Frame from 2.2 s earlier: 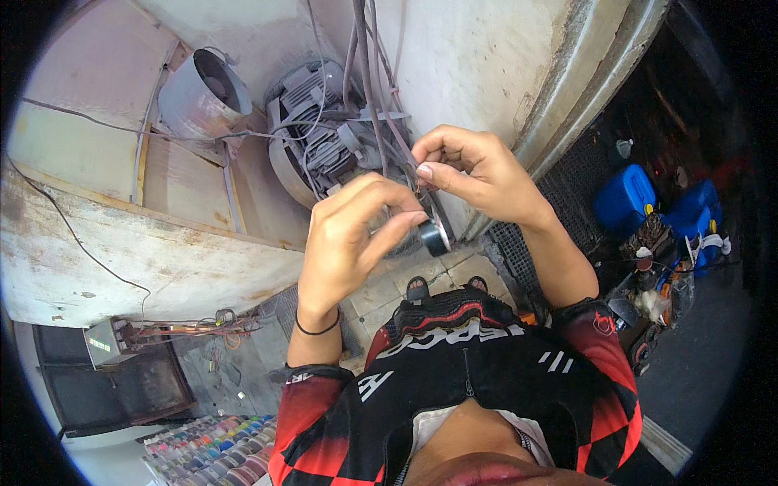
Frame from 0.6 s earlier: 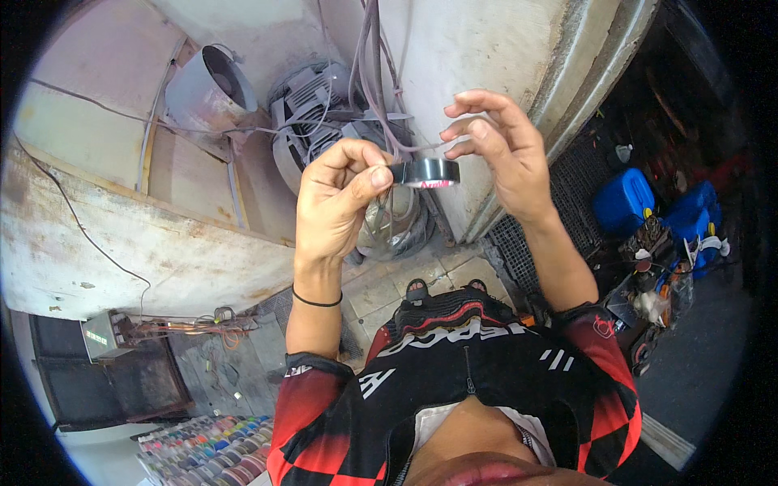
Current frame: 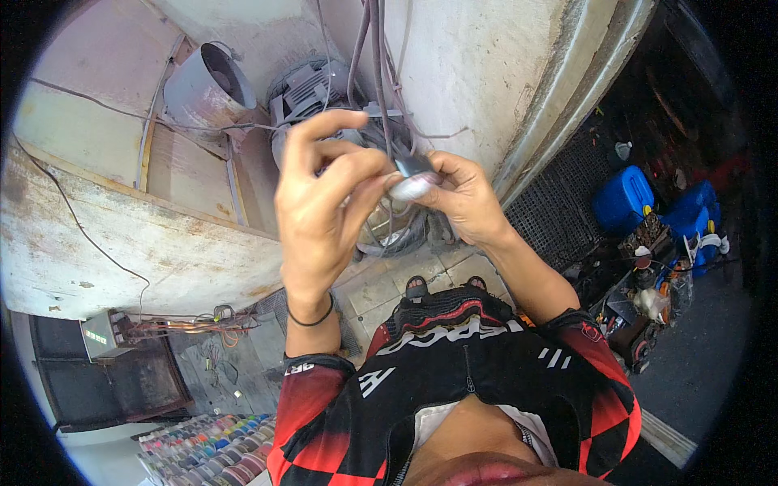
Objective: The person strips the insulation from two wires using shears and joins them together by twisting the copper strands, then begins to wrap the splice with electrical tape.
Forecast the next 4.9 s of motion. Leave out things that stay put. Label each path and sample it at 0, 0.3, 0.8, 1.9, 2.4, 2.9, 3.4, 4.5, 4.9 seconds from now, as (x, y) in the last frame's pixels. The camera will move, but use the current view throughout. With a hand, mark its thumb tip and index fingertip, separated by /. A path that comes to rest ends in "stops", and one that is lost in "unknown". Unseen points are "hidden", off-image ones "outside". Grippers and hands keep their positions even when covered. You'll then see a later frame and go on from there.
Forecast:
black electrical tape roll: (413, 181) (362, 300) (421, 298) (441, 279) (452, 275) (452, 262) (453, 292) (450, 303) (450, 321)
grey sheathed cable: (391, 152) (413, 204) (422, 215) (433, 230) (436, 225) (435, 227) (439, 251) (450, 241) (449, 262)
purple two-core wire: (411, 131) (427, 122) (443, 127) (466, 136) (460, 137) (465, 143) (479, 171) (495, 160) (500, 181)
left hand: (388, 174)/(380, 161) (359, 255)/(351, 245) (409, 277)/(405, 264) (413, 255)/(414, 255) (436, 266)/(428, 256) (441, 279)/(428, 260) (440, 299)/(428, 278) (439, 259)/(433, 255) (442, 285)/(430, 273)
right hand: (411, 191)/(413, 183) (420, 182)/(426, 179) (431, 191)/(438, 188) (454, 219)/(455, 206) (453, 217)/(456, 205) (450, 226)/(457, 209) (447, 258)/(454, 244) (450, 246)/(464, 247) (453, 269)/(465, 266)

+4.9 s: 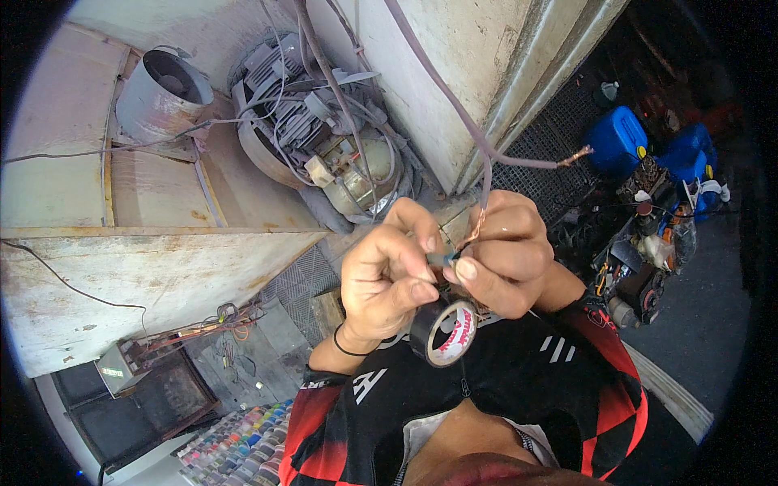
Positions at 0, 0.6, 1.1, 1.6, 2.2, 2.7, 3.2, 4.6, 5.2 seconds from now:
black electrical tape roll: (444, 332) (443, 353) (463, 310) (456, 305) (451, 313) (452, 303) (445, 261) (410, 193) (411, 201)
yellow and black handled shears: hidden hidden hidden hidden hidden hidden hidden (606, 273) (598, 290)
grey sheathed cable: (436, 260) (440, 294) (435, 255) (433, 264) (428, 276) (430, 270) (438, 233) (386, 146) (408, 149)
purple two-core wire: (490, 153) (490, 183) (466, 111) (469, 118) (465, 134) (462, 130) (451, 112) hidden (404, 56)
left hand: (430, 292)/(415, 276) (440, 339)/(420, 311) (407, 293)/(408, 276) (410, 304)/(407, 283) (412, 321)/(401, 292) (428, 317)/(408, 291) (434, 260)/(417, 249) (382, 159)/(369, 174) (395, 159)/(379, 169)
right hand: (443, 263)/(455, 268) (452, 295)/(463, 304) (465, 240)/(464, 232) (470, 236)/(461, 233) (456, 268)/(455, 260) (455, 261)/(462, 254) (466, 221)/(470, 219) (604, 274)/(618, 267) (593, 283)/(595, 277)

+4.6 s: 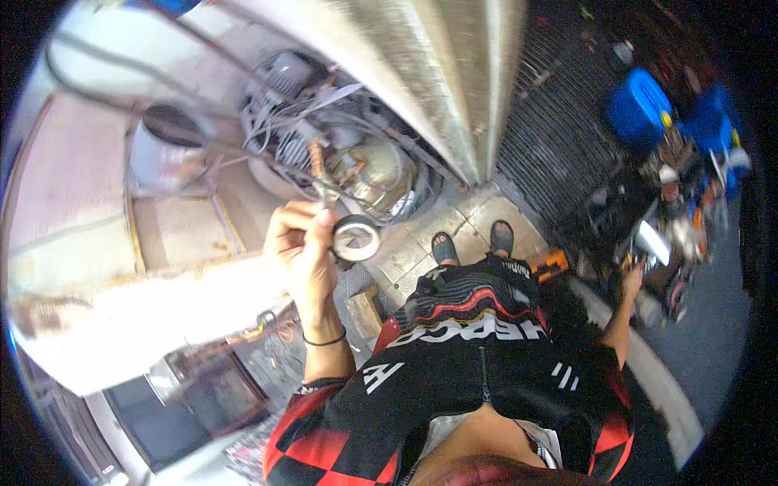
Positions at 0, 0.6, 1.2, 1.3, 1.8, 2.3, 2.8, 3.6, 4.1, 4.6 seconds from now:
black electrical tape roll: (355, 239) (339, 258) (331, 291) (327, 298) (326, 311) hidden hidden hidden hidden hidden
yellow and black handled shears: (632, 261) (621, 284) (459, 250) (447, 257) (425, 259) (414, 260) (412, 265) (413, 257) (410, 257) (417, 259)
grey sheathed cable: (326, 198) (332, 208) (334, 232) (329, 239) (328, 251) (324, 252) (324, 263) (321, 271) (319, 308) (311, 315)
purple two-core wire: hidden (311, 113) (334, 124) (327, 129) (327, 137) (328, 137) (329, 145) (332, 146) (332, 173) (317, 172)
left hand: (323, 212)/(313, 228) (322, 220)/(310, 231) (321, 247)/(306, 254) (314, 252)/(301, 261) (318, 267)/(296, 271) (324, 268)/(308, 254) (325, 275)/(310, 262) (320, 283)/(313, 271) (311, 319)/(316, 306) (309, 328)/(300, 323)
right hand: (630, 262)/(645, 254) (614, 276)/(618, 269) (447, 286)/(447, 223) (439, 290)/(432, 228) (416, 292)/(408, 232) (410, 296)/(399, 234) (408, 304)/(396, 241) (406, 289)/(393, 234) (407, 272)/(384, 230) (412, 276)/(391, 232)

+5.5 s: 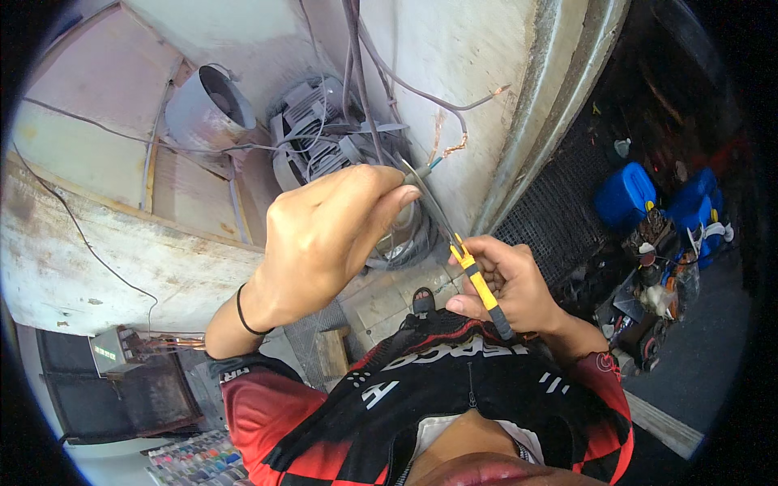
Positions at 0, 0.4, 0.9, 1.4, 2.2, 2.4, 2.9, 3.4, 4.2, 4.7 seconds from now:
yellow and black handled shears: (464, 258) (471, 246) (474, 245) (470, 244) (476, 247) (477, 241) (476, 238) (475, 230) (478, 229) (475, 236)
grey sheathed cable: (416, 176) (447, 208) (431, 196) (444, 176) (430, 201) (442, 190) (450, 181) (452, 175) (456, 175) (450, 165)
purple two-core wire: (455, 109) (487, 127) (473, 111) (473, 98) (488, 112) (489, 110) (492, 110) (495, 113) (493, 113) (472, 105)
left hand: (402, 196)/(398, 183) (423, 207)/(433, 223) (440, 216)/(421, 198) (446, 203)/(417, 199) (434, 217)/(416, 198) (436, 209)/(424, 199) (440, 196)/(430, 198) (445, 186)/(436, 198) (443, 193)/(434, 183) (422, 196)/(423, 180)
right hand: (451, 307)/(453, 260) (448, 269)/(457, 221) (461, 290)/(459, 239) (449, 287)/(457, 237) (461, 297)/(460, 235) (464, 295)/(460, 231) (456, 294)/(455, 228) (456, 286)/(452, 217) (456, 284)/(457, 219) (456, 299)/(459, 241)

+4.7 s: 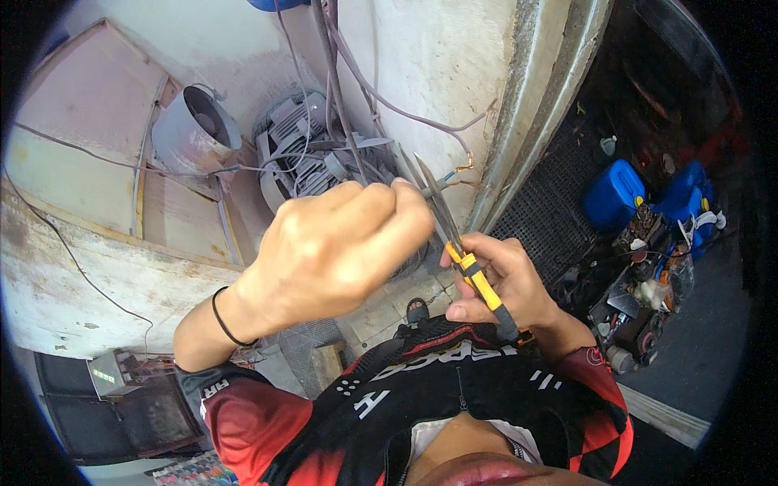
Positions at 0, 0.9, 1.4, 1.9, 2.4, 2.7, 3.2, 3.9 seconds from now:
yellow and black handled shears: (459, 254) (468, 239) (463, 243) (453, 249) (457, 238) (461, 236) (462, 239) (472, 236)
grey sheathed cable: (429, 191) (451, 195) (433, 183) (425, 183) (430, 172) (436, 166) (425, 179) (455, 186)
purple two-core wire: (449, 129) (474, 123) (457, 122) (445, 129) (453, 115) (457, 112) (475, 119) (481, 115)
left hand: (402, 222)/(402, 207) (434, 215)/(430, 205) (422, 217)/(408, 194) (415, 223)/(384, 201) (432, 208)/(386, 195) (435, 201)/(391, 193) (431, 197)/(409, 183) (426, 207)/(433, 186)
right hand: (443, 317)/(444, 259) (449, 293)/(451, 232) (447, 301)/(448, 246) (440, 307)/(439, 251) (439, 298)/(441, 241) (442, 295)/(443, 236) (444, 303)/(443, 243) (445, 298)/(445, 225)

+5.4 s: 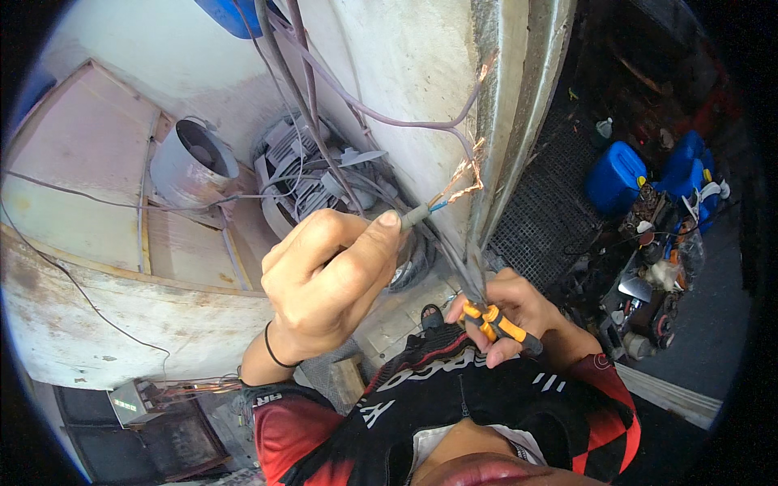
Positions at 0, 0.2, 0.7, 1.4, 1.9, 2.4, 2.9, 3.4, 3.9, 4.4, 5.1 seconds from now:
yellow and black handled shears: (479, 309) (479, 313) (478, 327) (487, 331) (489, 325) (480, 317) (525, 296) (533, 299) (539, 301) stops
grey sheathed cable: (413, 216) (413, 218) (412, 225) (415, 230) (410, 228) (397, 221) (378, 240) (374, 256) (367, 261) (366, 274) (360, 273)
purple two-core wire: (450, 126) (453, 128) (458, 137) (469, 144) (455, 143) (441, 147) (431, 179) (427, 201) (430, 205) (422, 219) (437, 218)
left hand: (391, 239)/(394, 224) (389, 243)/(395, 226) (380, 253)/(395, 237) (379, 243)/(397, 248) (366, 241)/(394, 246) (371, 234)/(368, 213) (354, 248)/(353, 223) (347, 271)/(353, 238) (337, 275)/(350, 243) (338, 287)/(352, 254) (354, 291)/(362, 261)
right hand: (486, 370)/(453, 318) (509, 374)/(454, 342) (521, 377)/(458, 361) (550, 360)/(470, 378) (540, 360)/(477, 371) (517, 368)/(469, 360) (530, 360)/(513, 317) (553, 366)/(538, 321) (567, 369)/(546, 323) (564, 368)/(548, 324) (575, 357)/(554, 315)

